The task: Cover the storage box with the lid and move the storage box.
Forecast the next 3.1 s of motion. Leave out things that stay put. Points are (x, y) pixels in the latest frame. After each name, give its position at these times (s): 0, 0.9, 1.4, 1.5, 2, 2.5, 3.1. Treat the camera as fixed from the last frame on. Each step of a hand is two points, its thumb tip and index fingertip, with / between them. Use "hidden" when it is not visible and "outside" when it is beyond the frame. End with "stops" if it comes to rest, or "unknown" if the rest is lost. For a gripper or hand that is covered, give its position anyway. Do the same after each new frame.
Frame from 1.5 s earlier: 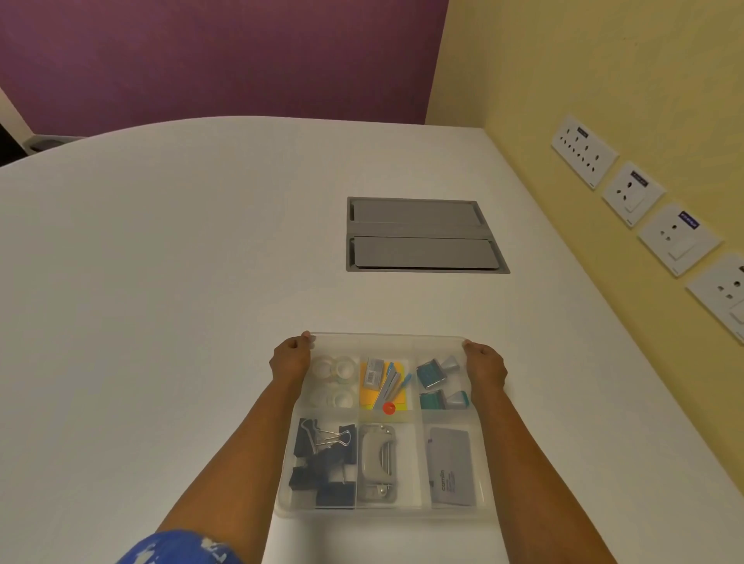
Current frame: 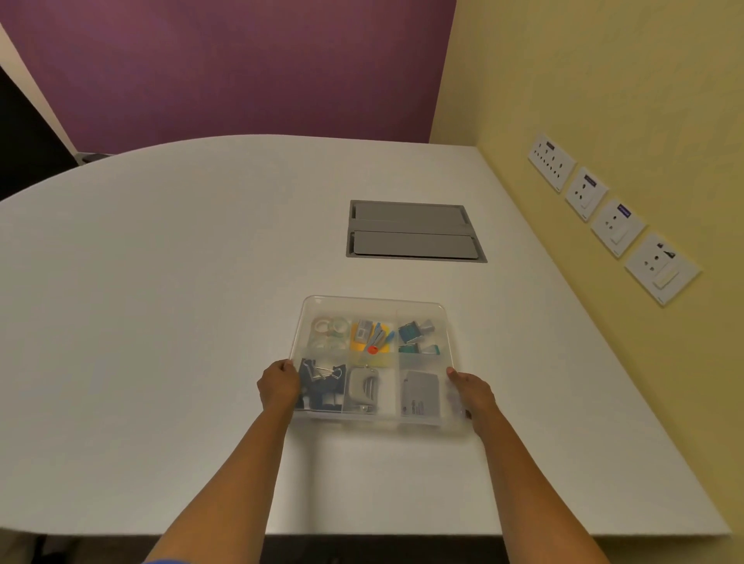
left hand: (282, 365)/(293, 372) (277, 398)/(285, 404) (279, 398)/(281, 401) (277, 397)/(278, 399) (321, 367)/(310, 345) (345, 326)/(329, 306) (351, 308)/(338, 290)
right hand: (450, 369)/(449, 383) (451, 401)/(454, 405) (452, 401)/(454, 405) (454, 400)/(457, 404) (423, 369)/(437, 347) (393, 324)/(410, 303) (388, 316)/(399, 295)

